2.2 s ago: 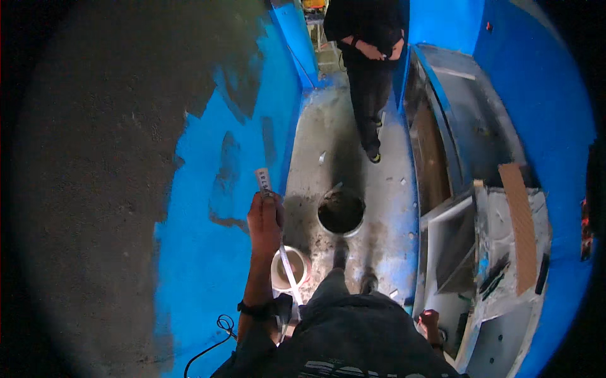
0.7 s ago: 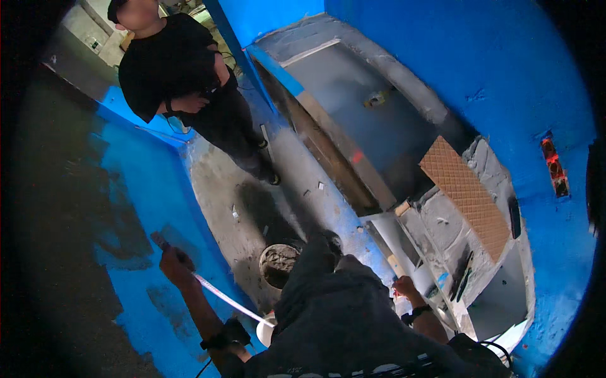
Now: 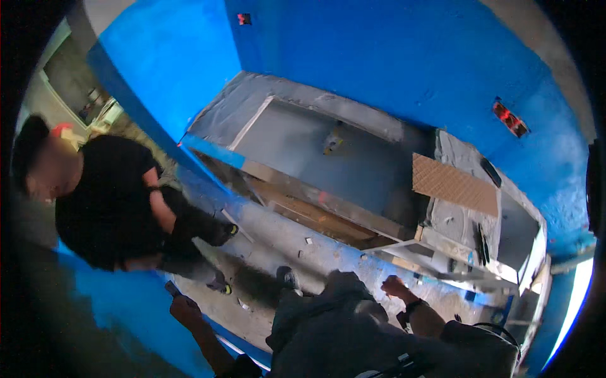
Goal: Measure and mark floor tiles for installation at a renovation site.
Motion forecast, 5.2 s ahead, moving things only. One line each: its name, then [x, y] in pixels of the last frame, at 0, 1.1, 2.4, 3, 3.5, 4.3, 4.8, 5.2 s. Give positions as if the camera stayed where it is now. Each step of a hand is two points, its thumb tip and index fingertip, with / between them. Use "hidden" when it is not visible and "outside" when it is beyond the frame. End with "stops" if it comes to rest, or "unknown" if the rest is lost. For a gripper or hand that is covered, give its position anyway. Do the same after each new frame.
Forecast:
long numbered measuring tape strip: [218, 337] [201, 182] [212, 187] [220, 188] [217, 191] [211, 190] [186, 190] [152, 193]
left hand: [183, 294]/[187, 300] [196, 142]/[198, 142] [202, 132]/[201, 141] [208, 135]/[209, 141] [204, 139]/[204, 149] [197, 149]/[195, 159] [172, 156]/[171, 167] [136, 168]/[137, 178]
right hand: [381, 292]/[384, 289] [354, 267]/[354, 271] [369, 246]/[373, 245] [406, 239]/[416, 233] [404, 237]/[412, 233] [414, 240]/[417, 235] [418, 230]/[420, 225] [326, 214]/[329, 211]

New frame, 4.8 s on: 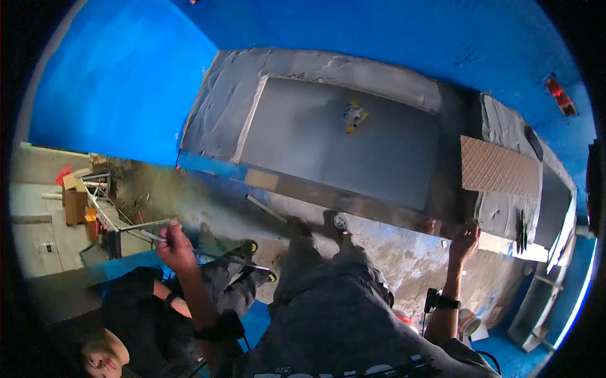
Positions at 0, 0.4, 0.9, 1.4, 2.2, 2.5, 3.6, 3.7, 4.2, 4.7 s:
long numbered measuring tape strip: [205, 253] [171, 252] [142, 236] [118, 231] [94, 211] [84, 184] [111, 103] [117, 99] [118, 59] [126, 42]
left hand: [172, 221]/[177, 234] [143, 232]/[149, 241] [120, 225]/[124, 224] [102, 226]/[106, 227] [85, 211]/[88, 211] [77, 181]/[79, 182] [85, 116]/[87, 114] [90, 112]/[91, 110] [104, 91]/[106, 90] [130, 55]/[131, 58]
right hand: [466, 227]/[468, 220] [368, 221]/[371, 214] [332, 238]/[337, 235] [309, 204]/[313, 202] [206, 189]/[210, 186] [179, 179]/[184, 177] [118, 108]/[124, 104] [118, 93]/[122, 93] [121, 52]/[121, 53] [125, 39]/[126, 40]

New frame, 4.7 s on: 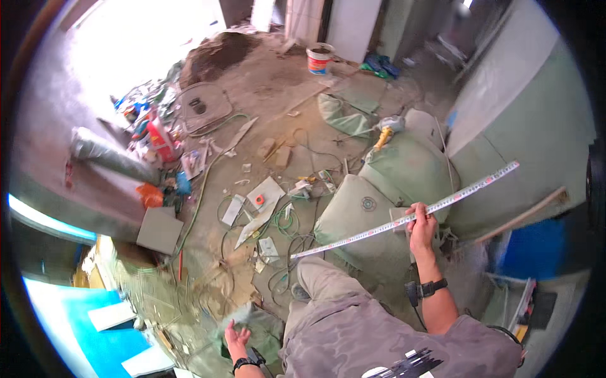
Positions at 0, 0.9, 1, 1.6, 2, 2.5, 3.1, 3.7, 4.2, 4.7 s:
long numbered measuring tape strip: [402, 221] [257, 145] [248, 136] [257, 90] [296, 110] [312, 97] [255, 85] [240, 88] [259, 133] [264, 147]
left hand: [230, 323]/[234, 325] [213, 125]/[219, 129] [212, 118]/[218, 122] [244, 69]/[248, 76] [231, 67]/[234, 70] [262, 45]/[261, 46] [323, 37]/[322, 38] [320, 66]/[319, 69] [332, 150]/[335, 151] [336, 162]/[340, 163]
right hand: [420, 204]/[414, 208] [306, 157]/[298, 162] [288, 153]/[281, 160] [258, 99]/[260, 104] [284, 116]/[288, 123] [285, 100]/[287, 102] [240, 67]/[239, 69] [235, 70]/[235, 70] [250, 97]/[250, 92] [260, 107]/[259, 105]

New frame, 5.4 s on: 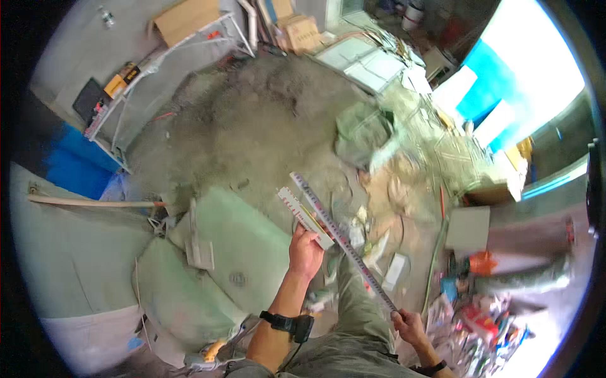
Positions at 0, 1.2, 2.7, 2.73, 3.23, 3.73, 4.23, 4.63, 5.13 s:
long numbered measuring tape strip: [348, 249] [320, 19] [135, 64] [134, 61] [118, 46] [113, 46] [108, 54] [105, 73] [89, 98]
short flat metal ruler in a printed sleeve: [305, 218] [200, 39] [110, 66] [112, 62] [103, 52] [98, 54] [94, 61] [81, 84] [64, 129]
left hand: [318, 233]/[316, 214] [204, 35]/[203, 38] [115, 59]/[117, 61] [117, 56]/[118, 59] [104, 48]/[107, 46] [100, 49]/[102, 48] [95, 59]/[97, 56] [82, 81]/[84, 80] [66, 125]/[66, 125]
right hand: [394, 314]/[397, 322] [323, 23]/[321, 28] [142, 57]/[147, 54] [140, 56]/[145, 53] [128, 47]/[132, 46] [122, 47]/[128, 45] [117, 53]/[123, 50] [107, 72]/[112, 69] [92, 100]/[95, 100]

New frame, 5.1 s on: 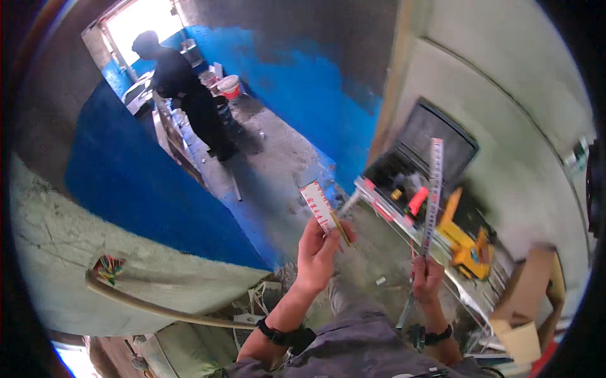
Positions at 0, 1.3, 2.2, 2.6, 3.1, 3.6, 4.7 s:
long numbered measuring tape strip: [429, 232] [248, 57] [225, 36] [217, 36] [209, 35] [196, 42] [170, 48]
short flat metal ruler in a printed sleeve: [324, 213] [238, 71] [219, 42] [213, 40] [207, 38] [194, 45] [169, 50]
left hand: [333, 229]/[339, 217] [237, 72]/[240, 71] [215, 42]/[216, 43] [208, 40]/[208, 41] [202, 39]/[203, 40] [189, 46]/[190, 46] [165, 50]/[166, 51]
right hand: [418, 259]/[415, 268] [240, 64]/[241, 65] [220, 41]/[222, 40] [214, 41]/[214, 40] [207, 38]/[207, 37] [195, 45]/[194, 44] [170, 50]/[169, 51]

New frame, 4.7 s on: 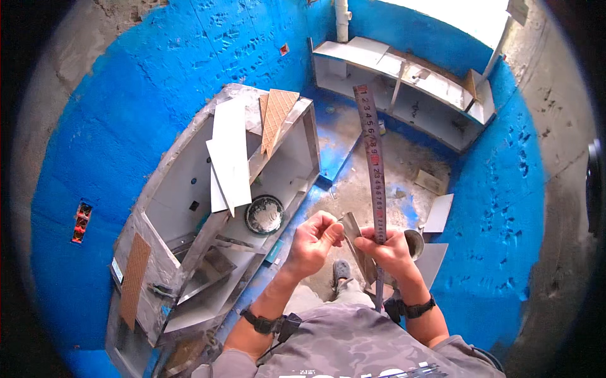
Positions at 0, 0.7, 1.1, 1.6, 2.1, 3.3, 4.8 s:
long numbered measuring tape strip: [380, 222] [377, 189] [360, 199] [356, 201] [354, 193] [398, 158] [404, 175]
short flat metal ruler in a printed sleeve: [356, 242] [349, 212] [338, 214] [330, 212] [318, 218] [320, 190] [347, 217]
left hand: [340, 225]/[339, 230] [335, 204]/[331, 210] [336, 216]/[332, 214] [326, 215]/[323, 217] [312, 212]/[311, 219] [283, 215]/[276, 221] [319, 236]/[319, 238]
right hand: [359, 241]/[356, 236] [350, 206]/[359, 184] [338, 215]/[347, 202] [333, 222]/[336, 214] [328, 217]/[330, 212] [360, 172]/[368, 173] [376, 199]/[379, 192]

